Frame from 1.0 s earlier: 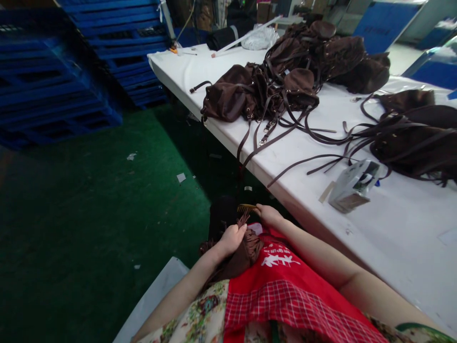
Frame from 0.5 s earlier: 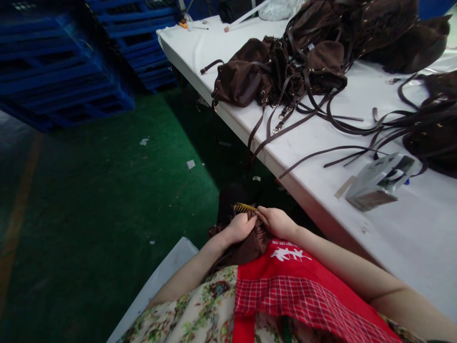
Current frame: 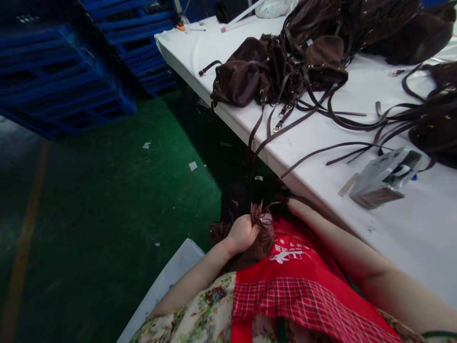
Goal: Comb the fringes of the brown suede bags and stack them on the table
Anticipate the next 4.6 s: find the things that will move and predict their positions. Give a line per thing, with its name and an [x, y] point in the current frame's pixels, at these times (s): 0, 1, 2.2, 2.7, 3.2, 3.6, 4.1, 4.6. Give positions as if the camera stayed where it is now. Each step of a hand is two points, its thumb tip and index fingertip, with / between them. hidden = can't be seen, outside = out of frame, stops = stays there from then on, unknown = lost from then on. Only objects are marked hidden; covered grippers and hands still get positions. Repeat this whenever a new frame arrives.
yellow wide-tooth comb: [281, 198] [274, 195] [263, 203] [254, 189] [262, 179] [245, 207] [249, 197] [259, 188]
brown suede fringed bag: [250, 240] [246, 238] [238, 239] [240, 238] [235, 235] [235, 240] [237, 239] [238, 235]
left hand: [259, 219]/[260, 224] [249, 210]/[254, 213] [246, 209]/[249, 212] [262, 234]/[267, 228] [253, 219]/[256, 220] [255, 221]/[259, 225] [258, 209]/[255, 225] [255, 209]/[253, 225]
right hand: [276, 198]/[280, 202] [274, 205]/[275, 205] [273, 223]/[270, 222] [259, 207]/[259, 206] [271, 184]/[273, 195] [259, 216]/[258, 217] [255, 197]/[259, 199] [264, 190]/[263, 199]

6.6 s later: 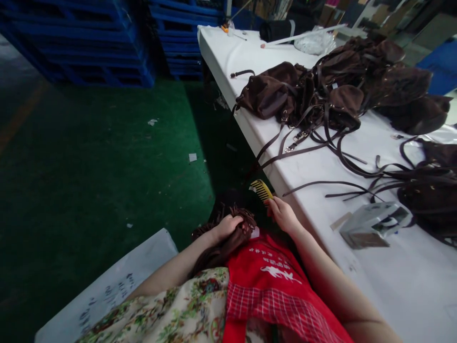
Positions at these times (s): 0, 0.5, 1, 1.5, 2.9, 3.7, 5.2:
yellow wide-tooth comb: [263, 191] [262, 199] [247, 220] [277, 214] [268, 208] [267, 206] outside
brown suede fringed bag: [225, 240] [226, 237] [232, 242] [239, 241] [237, 237] [232, 233] outside
left hand: [246, 217]/[245, 227] [247, 217]/[246, 232] [259, 229]/[251, 242] [265, 238]/[259, 246] [257, 226]/[251, 239] [266, 251]/[258, 253] unknown
right hand: [269, 201]/[266, 209] [268, 212]/[267, 220] [260, 229]/[260, 230] [278, 214]/[278, 220] [275, 219]/[272, 227] [267, 221]/[264, 215] outside

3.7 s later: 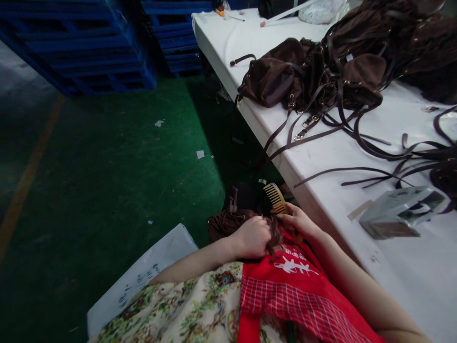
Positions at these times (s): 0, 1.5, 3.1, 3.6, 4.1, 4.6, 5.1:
yellow wide-tooth comb: [276, 199] outside [295, 118] [319, 104] outside [291, 206] [270, 248]
brown suede fringed bag: [239, 232] outside outside stops
brown suede fringed bag: [309, 74] [309, 74] [309, 74] [302, 78] [306, 111] [298, 132] [284, 153]
right hand: [277, 214]/[275, 208] outside [289, 128]/[290, 124] [303, 111]/[305, 108] [415, 106]/[421, 104] [300, 224]/[294, 221] [290, 262]/[294, 262]

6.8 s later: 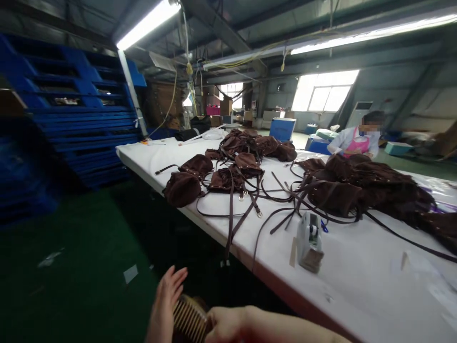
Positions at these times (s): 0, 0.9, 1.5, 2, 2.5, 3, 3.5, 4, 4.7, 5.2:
yellow wide-tooth comb: [191, 318] [223, 290] [218, 327] [228, 294] [219, 325] [237, 287] [225, 330] [221, 311] [230, 279] [228, 311]
left hand: [165, 275]/[178, 267] outside outside [238, 341]/outside outside [211, 304]/[214, 311] [202, 310]/[203, 326] [202, 323]/[211, 307] [228, 335]/outside [221, 341]/[228, 341]
right hand: outside [231, 311]/[231, 313] [233, 337]/[237, 339] [236, 299]/[241, 304] [240, 330]/[242, 328] [237, 317]/[239, 309] outside/[222, 332] outside [227, 304]/[228, 305] outside

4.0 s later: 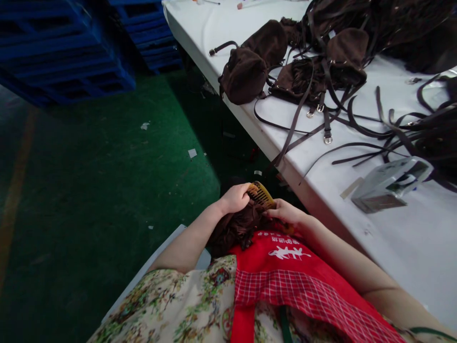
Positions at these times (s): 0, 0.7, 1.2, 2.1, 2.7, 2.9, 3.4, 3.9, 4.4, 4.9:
yellow wide-tooth comb: [263, 196] [276, 181] [267, 199] [259, 199] [264, 196] [259, 190] [254, 201] [252, 196] [254, 200] [272, 186]
left hand: [247, 196]/[255, 191] [266, 210]/[263, 215] [260, 210]/[263, 212] [257, 202]/[258, 205] [255, 220]/[263, 216] [260, 223]/[265, 221] [256, 212]/[260, 212] [259, 205]/[255, 212] [258, 212]/[256, 213] [247, 196]/[244, 206]
right hand: [263, 216]/[261, 215] [269, 194]/[268, 196] [267, 216]/[267, 216] [262, 219]/[256, 206] [264, 215]/[267, 217] [256, 207]/[259, 208] [261, 206]/[264, 209] [262, 202]/[263, 202] [262, 205]/[264, 207] [277, 192]/[277, 198]

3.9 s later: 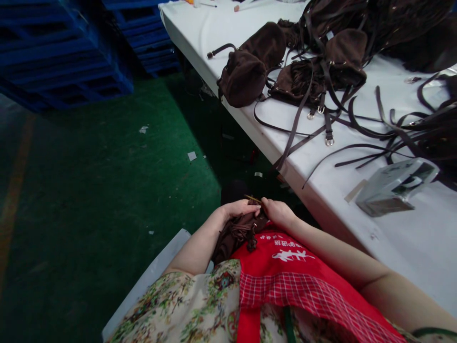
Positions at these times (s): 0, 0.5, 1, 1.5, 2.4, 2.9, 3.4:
yellow wide-tooth comb: [254, 200] [257, 205] [274, 189] [291, 179] [256, 206] [272, 189] [262, 202]
brown suede fringed bag: [239, 232] [241, 235] [234, 229] [227, 199] [240, 212] [238, 211] [232, 208]
left hand: [263, 210]/[258, 217] [262, 218]/[260, 218] [250, 201]/[247, 212] [218, 199]/[222, 190] [217, 195]/[227, 197] [207, 196]/[220, 195] [206, 193]/[218, 190]
right hand: [265, 206]/[266, 206] [265, 209]/[267, 212] [279, 195]/[280, 201] [278, 193]/[281, 191] [259, 219]/[256, 212] [273, 206]/[270, 204] [260, 220]/[258, 214]

